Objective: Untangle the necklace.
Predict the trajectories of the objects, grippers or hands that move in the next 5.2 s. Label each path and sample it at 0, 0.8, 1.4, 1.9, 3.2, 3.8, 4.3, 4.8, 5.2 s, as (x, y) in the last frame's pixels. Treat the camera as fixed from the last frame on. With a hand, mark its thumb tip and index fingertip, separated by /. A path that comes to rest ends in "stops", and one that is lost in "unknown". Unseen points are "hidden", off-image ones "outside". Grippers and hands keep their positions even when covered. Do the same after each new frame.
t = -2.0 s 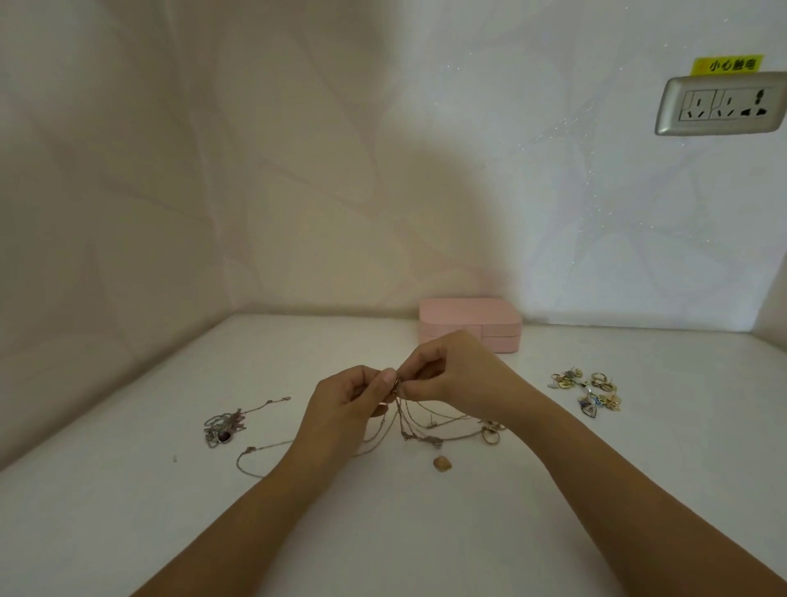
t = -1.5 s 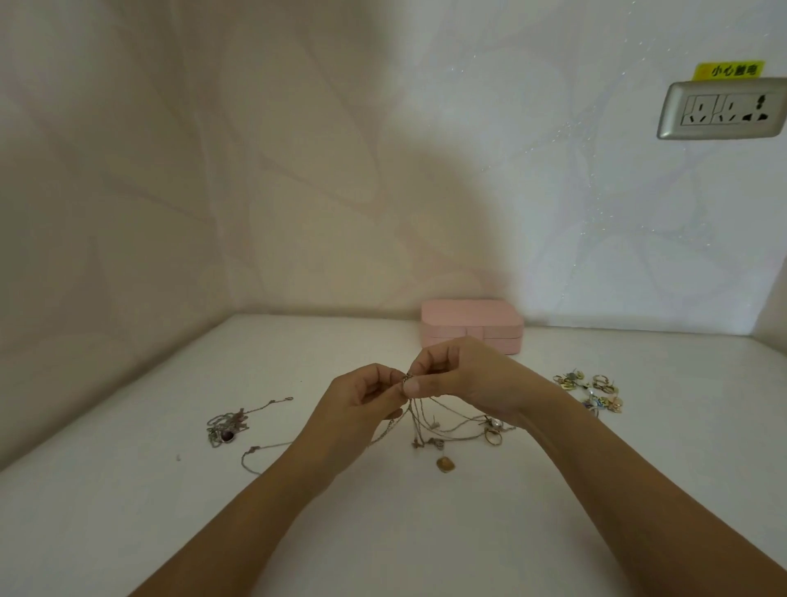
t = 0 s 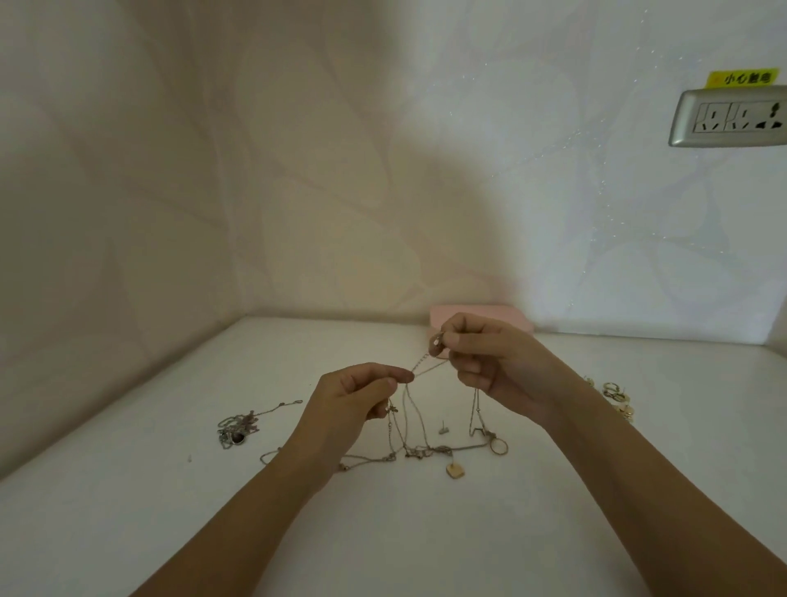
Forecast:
tangled chain necklace with charms: (407, 412) (390, 430) (405, 382) (360, 446) (405, 457) (383, 451) (409, 422) (393, 409) (401, 404)
left hand: (391, 383)/(413, 378) (371, 366)/(386, 378) (358, 326)/(353, 344) (355, 376)/(359, 395) (416, 429)/(408, 421) (390, 408)/(394, 423) (411, 415)/(411, 420) (396, 382)/(397, 413) (402, 382)/(391, 412)
right hand: (443, 345)/(451, 344) (490, 296)/(487, 318) (538, 302)/(503, 269) (555, 307)/(513, 269) (511, 384)/(503, 378) (404, 452)/(402, 452) (406, 407)/(408, 411) (404, 410)/(402, 406) (404, 392)/(398, 392)

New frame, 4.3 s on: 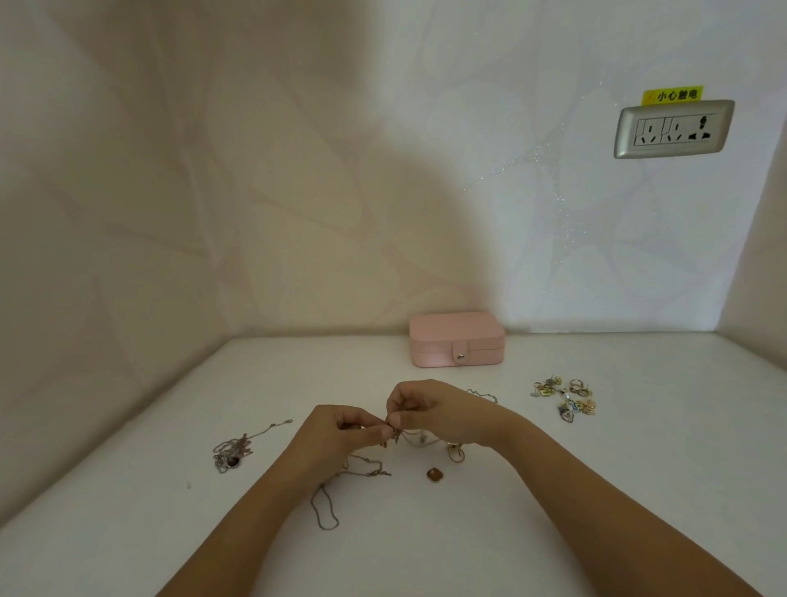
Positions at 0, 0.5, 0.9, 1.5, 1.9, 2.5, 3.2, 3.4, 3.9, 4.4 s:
tangled chain necklace with charms: (391, 434) (375, 424) (381, 419) (384, 426) (396, 413) (405, 392) (386, 383) (388, 386) (355, 365) (358, 350)
left hand: (392, 427)/(393, 432) (376, 399)/(379, 427) (381, 400)/(373, 427) (362, 378)/(361, 403) (364, 405)/(389, 378) (381, 394)/(400, 398) (332, 361)/(348, 361) (329, 363)/(351, 379) (308, 344)/(327, 325) (276, 348)/(331, 335)
right hand: (388, 420)/(389, 424) (385, 424)/(384, 420) (384, 408)/(379, 408) (395, 423)/(385, 416) (396, 395)/(392, 397) (414, 368)/(421, 382) (398, 383)/(377, 396) (402, 390)/(370, 371) (398, 387)/(384, 399) (412, 360)/(396, 382)

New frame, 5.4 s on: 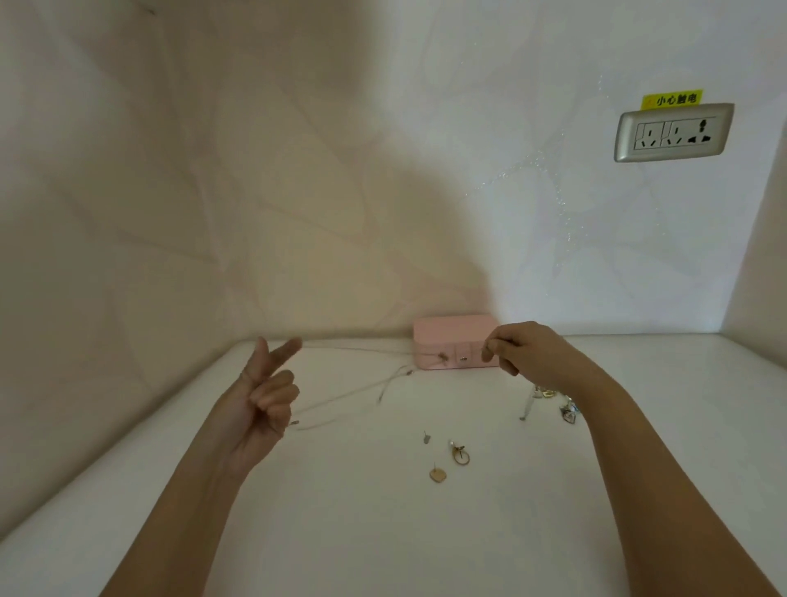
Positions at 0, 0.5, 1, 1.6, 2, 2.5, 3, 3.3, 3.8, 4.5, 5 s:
tangled chain necklace with charms: (412, 367) (491, 436) (496, 507) (469, 521) (511, 512) (532, 504) (533, 491) (536, 492) (541, 499) (537, 503) (530, 503)
left hand: (261, 347)/(300, 348) (350, 403)/(396, 387) (421, 496)/(422, 486) (380, 500)/(409, 482) (530, 500)/(529, 478) (525, 488)/(535, 490) (509, 465)/(509, 473) (510, 462)/(516, 465) (534, 475)/(536, 474) (537, 470)/(540, 475) (531, 475)/(540, 480)
right hand: (495, 339)/(486, 363) (613, 422)/(606, 443) (558, 469)/(550, 463) (518, 496)/(511, 491) (531, 486)/(523, 481) (540, 465)/(536, 469) (549, 456)/(543, 465) (551, 456)/(548, 467) (557, 452)/(555, 462) (558, 449)/(555, 459) (548, 453)/(547, 463)

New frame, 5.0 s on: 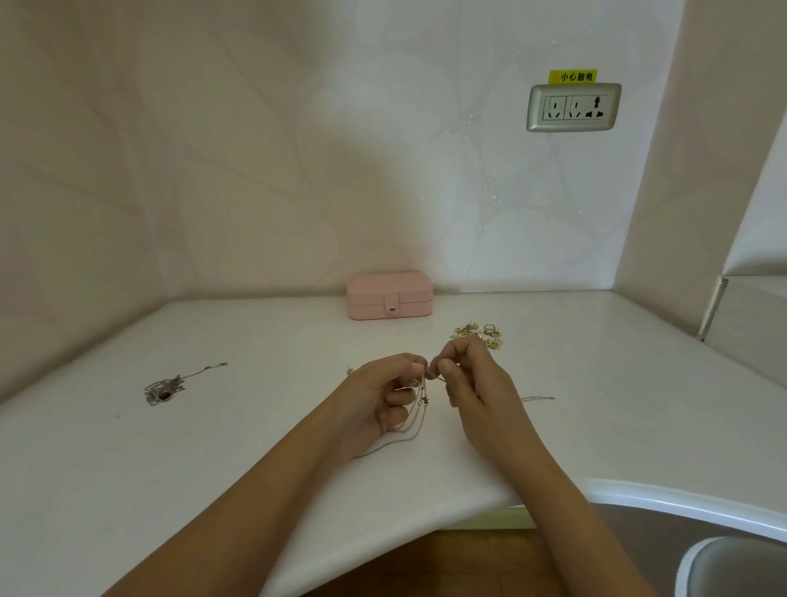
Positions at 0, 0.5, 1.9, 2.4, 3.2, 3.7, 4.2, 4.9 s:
tangled chain necklace with charms: (422, 399) (436, 393) (428, 389) (428, 392) (434, 393) (434, 384) (424, 379) (416, 382)
left hand: (424, 375)/(428, 376) (436, 376)/(440, 382) (419, 358)/(394, 361) (423, 353)/(411, 354) (435, 383)/(440, 363) (437, 358)/(436, 357) (418, 343)/(425, 346) (412, 338)/(422, 344)
right hand: (442, 361)/(438, 366) (459, 352)/(453, 357) (463, 346)/(458, 354) (433, 379)/(434, 378) (438, 370)/(439, 366) (438, 346)/(436, 351) (432, 348)/(427, 352) (418, 320)/(436, 355)

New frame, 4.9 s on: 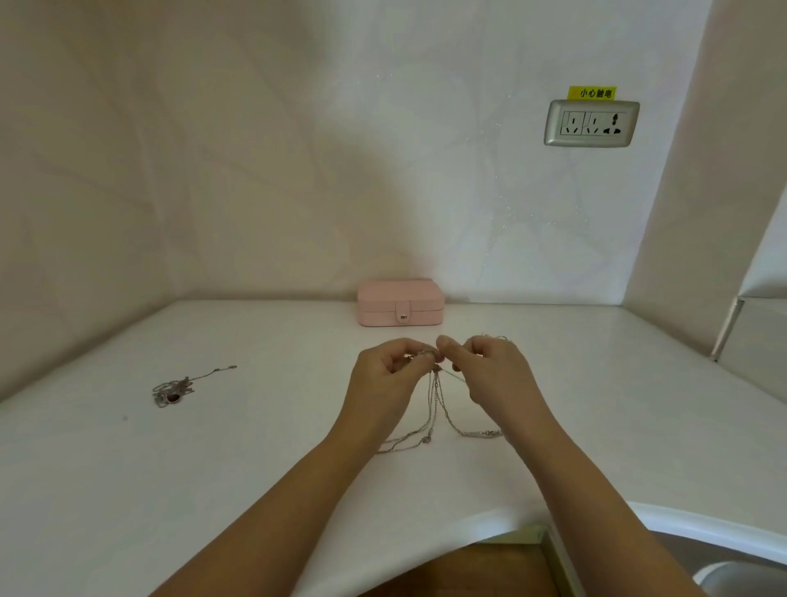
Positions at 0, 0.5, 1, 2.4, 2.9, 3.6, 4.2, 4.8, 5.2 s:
tangled chain necklace with charms: (435, 394) (443, 407) (423, 423) (422, 408) (402, 409) (416, 414) (409, 411) (408, 407) (416, 401)
left hand: (434, 349)/(445, 355) (434, 349)/(455, 361) (418, 352)/(426, 349) (364, 307)/(393, 303) (345, 293)/(398, 303) (402, 346)/(394, 300) (411, 383)/(401, 307) (405, 380)/(417, 338) (421, 366)/(418, 320)
right hand: (439, 330)/(456, 367) (435, 320)/(484, 357) (438, 324)/(428, 335) (413, 395)/(409, 413) (408, 388)/(391, 386) (400, 381)/(393, 378) (408, 376)/(407, 378) (416, 356)/(418, 365) (419, 353)/(421, 358)

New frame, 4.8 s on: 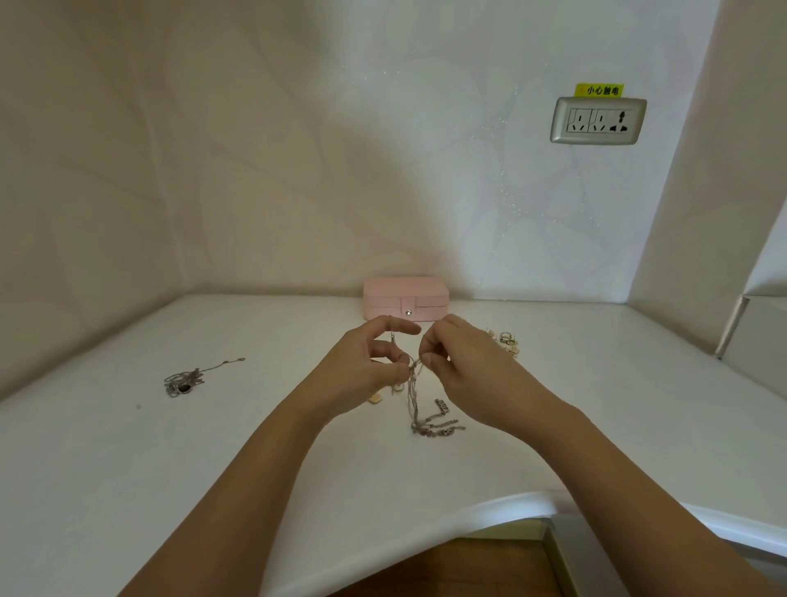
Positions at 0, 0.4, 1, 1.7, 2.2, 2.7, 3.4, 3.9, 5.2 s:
tangled chain necklace with charms: (413, 399) (422, 393) (410, 392) (415, 394) (420, 394) (420, 390) (419, 396) (433, 408) (375, 406)
left hand: (410, 373)/(423, 332) (427, 358)/(424, 314) (412, 347)/(416, 319) (418, 343)/(421, 316) (425, 363)/(428, 339) (419, 354)/(424, 330) (420, 346)/(417, 318) (415, 336)/(422, 320) (393, 315)/(411, 302)
right hand: (422, 349)/(423, 358) (424, 346)/(427, 350) (436, 353)/(422, 349) (415, 355)/(411, 361) (424, 355)/(429, 359) (429, 349)/(440, 348) (416, 349)/(418, 350) (411, 355)/(426, 362) (373, 389)/(369, 389)

